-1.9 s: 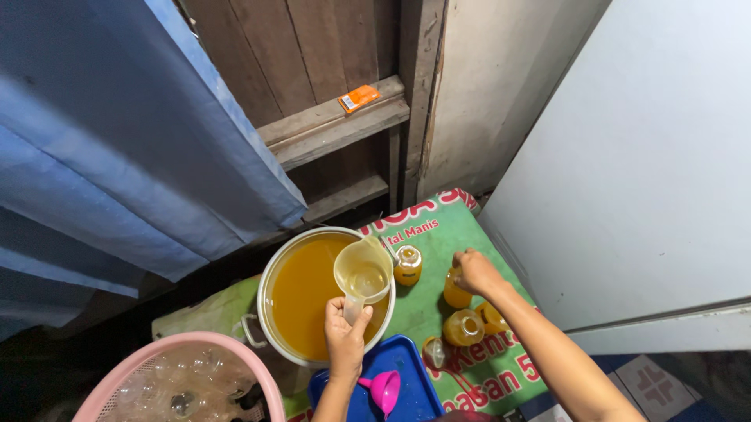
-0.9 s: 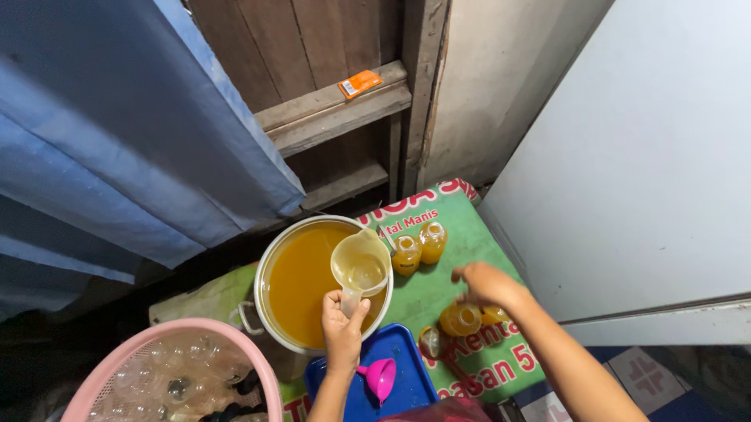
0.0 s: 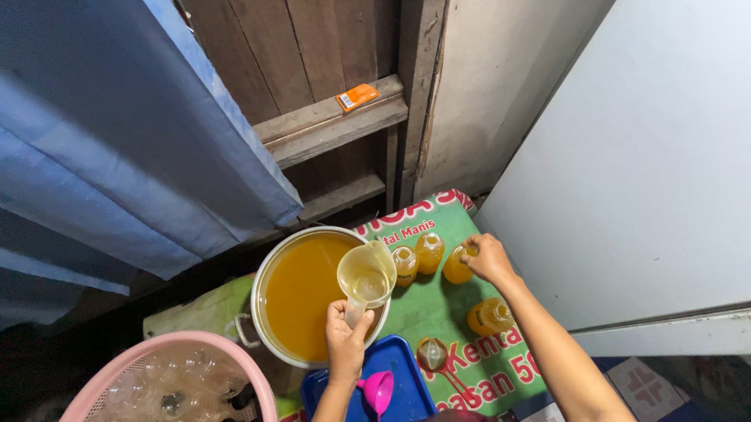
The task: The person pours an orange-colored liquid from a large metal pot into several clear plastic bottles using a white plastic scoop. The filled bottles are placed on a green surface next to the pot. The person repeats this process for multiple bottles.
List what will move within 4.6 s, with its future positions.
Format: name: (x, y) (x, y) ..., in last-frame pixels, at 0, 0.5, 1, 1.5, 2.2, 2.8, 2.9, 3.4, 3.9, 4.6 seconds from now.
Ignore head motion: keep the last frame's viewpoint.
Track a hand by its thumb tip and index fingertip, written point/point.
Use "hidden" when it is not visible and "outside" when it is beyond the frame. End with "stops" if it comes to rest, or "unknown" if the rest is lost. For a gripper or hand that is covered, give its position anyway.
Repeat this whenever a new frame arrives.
translucent white plastic scoop: (367, 274) (360, 276) (361, 276) (357, 281) (353, 291) (384, 276) (388, 273) (341, 289) (335, 300) (331, 306)
bottle of orange liquid: (459, 265) (456, 250) stops
bottle of orange liquid: (489, 316) (489, 316) (489, 316) (465, 309) (418, 290) (426, 285) stops
left hand: (369, 312)/(355, 305) (364, 312)/(350, 306) (365, 312)/(351, 306) (362, 318)/(347, 312) (360, 326)/(346, 320) (389, 309)/(372, 302) (396, 307)/(379, 299) (353, 322)/(334, 315) (341, 349)/(329, 333) (313, 352)/(310, 341)
right hand: (462, 258)/(467, 245) (458, 243)/(458, 229) (493, 314)/(496, 285) (472, 303)/(473, 286) (425, 288)/(427, 264) outside outside (294, 368)/(295, 350) (347, 323)/(343, 328) (354, 328)/(344, 333)

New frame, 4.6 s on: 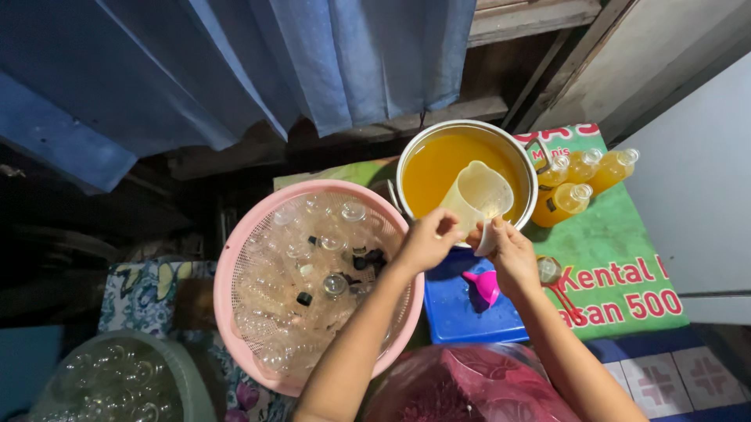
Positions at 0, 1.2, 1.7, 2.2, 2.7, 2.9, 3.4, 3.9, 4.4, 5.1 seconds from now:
translucent white plastic scoop: (476, 199) (474, 215) (483, 210) (496, 199) (480, 201) (477, 208) (497, 171) (536, 157) (529, 160) (528, 159)
clear plastic bottle with label: hidden hidden (351, 231) (426, 198) (435, 200) (429, 203) (430, 207) (444, 206) stops
left hand: (460, 233)/(456, 224) (372, 237)/(358, 199) (339, 219)/(314, 197) (444, 248)/(433, 202) (456, 230)/(424, 195) (452, 229)/(427, 197) (448, 225)/(421, 199) (450, 230)/(427, 195) stops
right hand: (499, 224)/(482, 228) (500, 227)/(481, 232) (503, 220)/(489, 226) (483, 217)/(496, 215) (480, 231)/(477, 226) (475, 222)/(481, 213) (532, 154)/(528, 165) (560, 126)/(567, 145) (545, 133)/(549, 142) (535, 134)/(544, 141)

